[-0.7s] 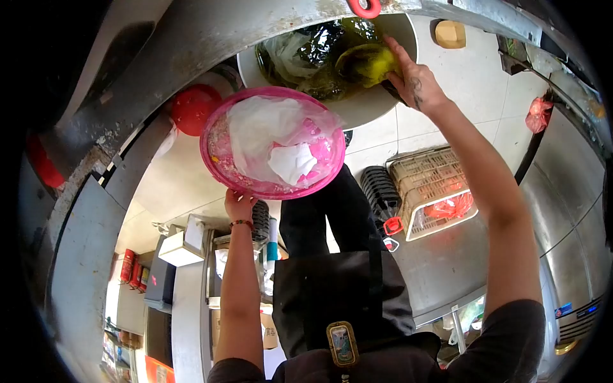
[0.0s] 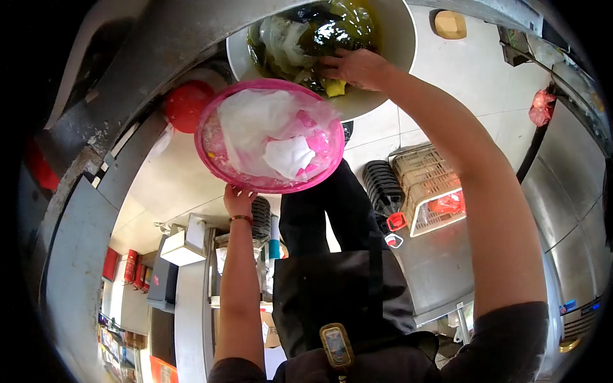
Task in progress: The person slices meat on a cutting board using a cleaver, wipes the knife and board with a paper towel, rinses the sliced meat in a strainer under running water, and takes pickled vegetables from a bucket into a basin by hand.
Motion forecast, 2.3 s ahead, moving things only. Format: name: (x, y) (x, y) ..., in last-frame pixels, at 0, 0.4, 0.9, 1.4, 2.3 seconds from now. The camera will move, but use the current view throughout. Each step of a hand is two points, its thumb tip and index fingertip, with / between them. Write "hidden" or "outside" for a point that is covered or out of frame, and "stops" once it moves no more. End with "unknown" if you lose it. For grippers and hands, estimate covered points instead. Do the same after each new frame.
yellow-green pickled mustard greens: (334, 82) (337, 58) (354, 59) (351, 72) (354, 50)
right hand: (348, 76)/(322, 70) (353, 74)/(351, 47) (363, 63)/(368, 39) (355, 78)/(362, 65) (358, 43)/(347, 18)

